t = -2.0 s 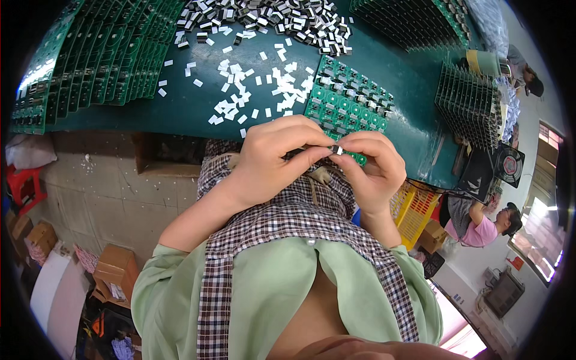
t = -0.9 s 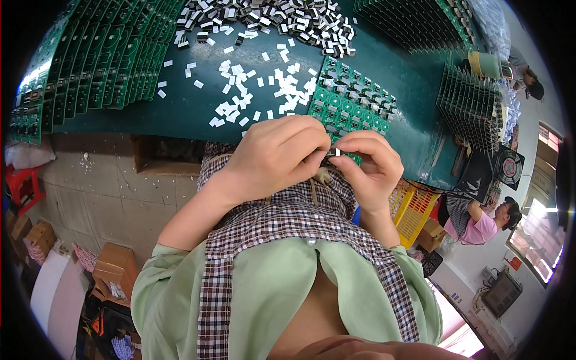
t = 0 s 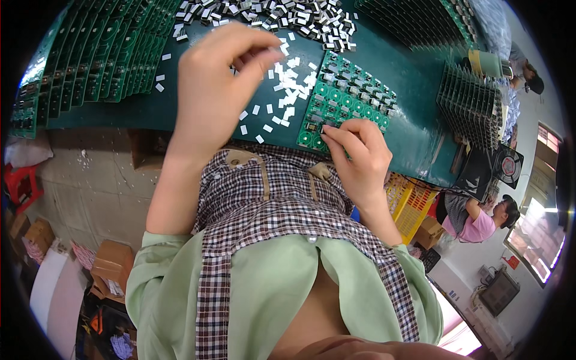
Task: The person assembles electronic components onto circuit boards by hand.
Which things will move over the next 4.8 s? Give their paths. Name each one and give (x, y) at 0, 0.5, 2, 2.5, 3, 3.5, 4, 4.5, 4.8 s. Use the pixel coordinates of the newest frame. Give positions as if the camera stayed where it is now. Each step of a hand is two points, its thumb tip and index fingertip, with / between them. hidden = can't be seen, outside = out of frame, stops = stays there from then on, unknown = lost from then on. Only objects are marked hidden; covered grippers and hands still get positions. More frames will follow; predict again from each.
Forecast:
small black and white component: hidden (333, 148) (346, 149) (337, 134) hidden hidden hidden hidden hidden
small black and white component: (201, 30) (201, 30) (201, 30) (220, 40) (328, 137) (345, 158) (345, 166) (344, 157) (349, 153)
left hand: (266, 60)/(273, 49) (321, 155)/(333, 126) (324, 144)/(328, 135) (220, 43)/(223, 29) (315, 136)/(323, 114) (329, 159)/(332, 148) (331, 165)/(335, 159) (331, 159)/(341, 145) (326, 154)/(333, 144)
right hand: (331, 139)/(333, 128) (330, 158)/(336, 140) (340, 151)/(350, 140) (342, 141)/(344, 136) (338, 152)/(345, 135) (339, 162)/(347, 149) (335, 170)/(346, 156) (340, 161)/(350, 149) (345, 154)/(356, 144)

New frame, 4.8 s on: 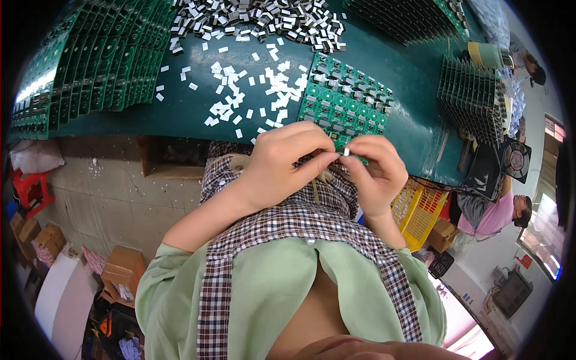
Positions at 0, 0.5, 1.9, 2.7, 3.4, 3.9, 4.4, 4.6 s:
small black and white component: (345, 152) (348, 138) hidden hidden hidden (346, 137) stops
small black and white component: hidden hidden (328, 125) (345, 154) (347, 171) (350, 158) (355, 140) (354, 140)
left hand: (322, 154)/(329, 144) (274, 41)/(270, 29) (315, 128)/(319, 113) (333, 156)/(333, 147) (335, 170)/(338, 164) (336, 160)/(340, 150) (267, 42)/(272, 22) (267, 41)/(270, 27)
right hand: (343, 154)/(352, 144) (352, 143)/(355, 137) (332, 145)/(340, 115) (342, 158)/(347, 145) (339, 175)/(346, 158) (345, 164)/(357, 152) (358, 146)/(362, 139) (358, 146)/(361, 140)

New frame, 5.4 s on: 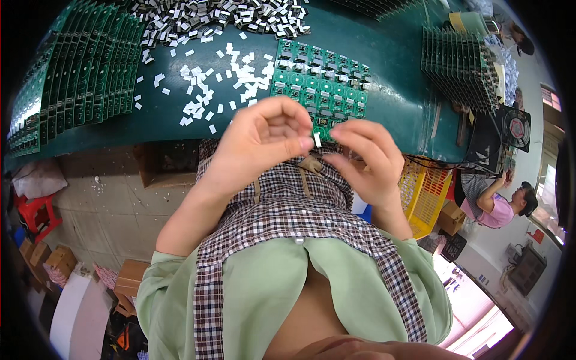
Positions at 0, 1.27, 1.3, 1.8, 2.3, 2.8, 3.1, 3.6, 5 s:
small black and white component: (317, 139) (330, 150) (329, 150) (347, 125) (339, 125) hidden hidden hidden hidden
left hand: (308, 141)/(308, 124) (319, 155)/(321, 143) (318, 155)/(323, 142) (267, 63)/(271, 51) (246, 29)/(248, 20) (229, 32)/(228, 26) (222, 25)/(221, 20) (213, 14)/(213, 2) (208, 22)/(211, 14)
right hand: (330, 149)/(335, 135) (327, 158)/(334, 144) (327, 157)/(334, 144) (353, 132)/(355, 118) (347, 135)/(348, 126) (336, 130)/(342, 124) (343, 129)/(363, 105) (311, 134)/(339, 90) (315, 133)/(338, 94)

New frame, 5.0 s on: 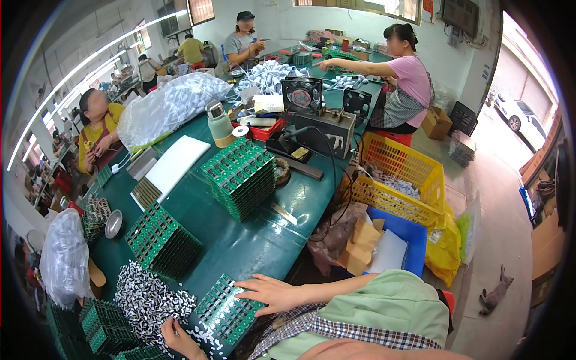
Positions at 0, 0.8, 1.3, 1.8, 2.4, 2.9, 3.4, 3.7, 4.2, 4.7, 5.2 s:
small black and white component: hidden hidden (252, 324) (254, 319) (256, 328) (261, 332) (261, 328) (260, 328) (270, 329) (271, 328) (262, 294)
left hand: (174, 324)/(171, 320) (213, 333)/(209, 329) (248, 332)/(240, 327) (246, 333)/(240, 328) (253, 335)/(245, 334) (250, 336)/(242, 328) (254, 335)/(247, 333) (254, 336)/(247, 335) unknown
right hand: (260, 314)/(237, 295) (234, 320)/(220, 309) (252, 327)/(244, 323) (251, 317)/(245, 318) (253, 331)/(248, 326) (259, 333)/(252, 330) (260, 334)/(252, 327) (261, 334)/(252, 327) (268, 336)/(260, 329) (270, 332)/(263, 326) (263, 294)/(257, 291)

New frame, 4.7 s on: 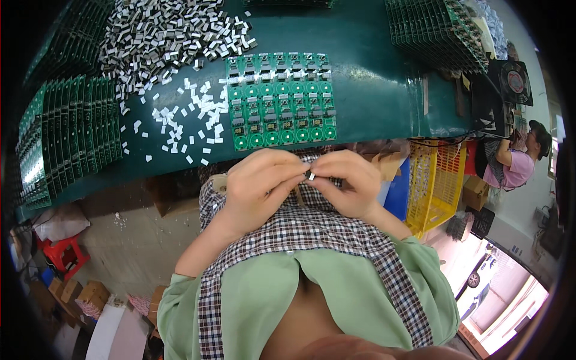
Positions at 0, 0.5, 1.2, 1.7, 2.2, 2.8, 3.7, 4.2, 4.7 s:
green circuit board panel: (282, 95) (282, 95) (282, 95) (282, 95) (282, 95) (291, 96) hidden outside outside
small black and white component: (310, 175) (333, 124) (332, 122) (333, 122) (333, 121) (333, 121) hidden hidden hidden
left hand: (298, 178)/(302, 166) (263, 183)/(262, 179) (249, 152)/(237, 97) (250, 150)/(243, 100) (248, 155)/(218, 98) (254, 153)/(230, 101) unknown
right hand: (307, 181)/(314, 169) (339, 127)/(341, 119) (337, 130)/(339, 121) (325, 129)/(329, 120) (323, 141)/(343, 94) (320, 144)/(348, 92) unknown

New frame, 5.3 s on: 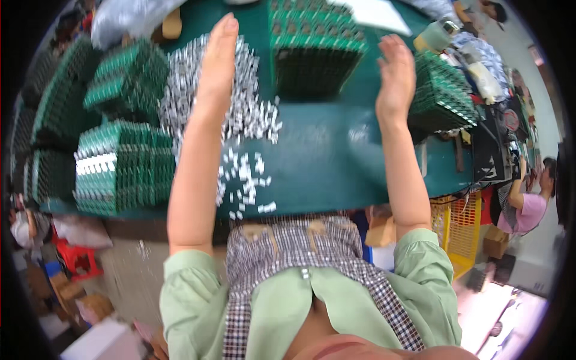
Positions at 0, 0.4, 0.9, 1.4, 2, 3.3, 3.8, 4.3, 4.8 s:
stack of green circuit boards: (441, 94) (441, 94) (441, 94) (441, 94) (441, 94) (401, 101) (403, 129) (391, 154) (391, 152)
left hand: (232, 30)/(236, 26) (120, 218)/(109, 209) (58, 185)/(77, 169) (73, 193)/(84, 181) (275, 161)/(279, 137) (352, 79)/(343, 93) (351, 159)/(349, 159) (325, 198)/(333, 205) (347, 118)/(351, 112)
right hand: (388, 48)/(376, 40) (297, 142)/(291, 128) (178, 176)/(179, 162) (275, 138)/(257, 137) (460, 147)/(437, 140) (428, 107)/(412, 110) (413, 99)/(401, 104) (405, 102)/(387, 112) (422, 176)/(410, 164)

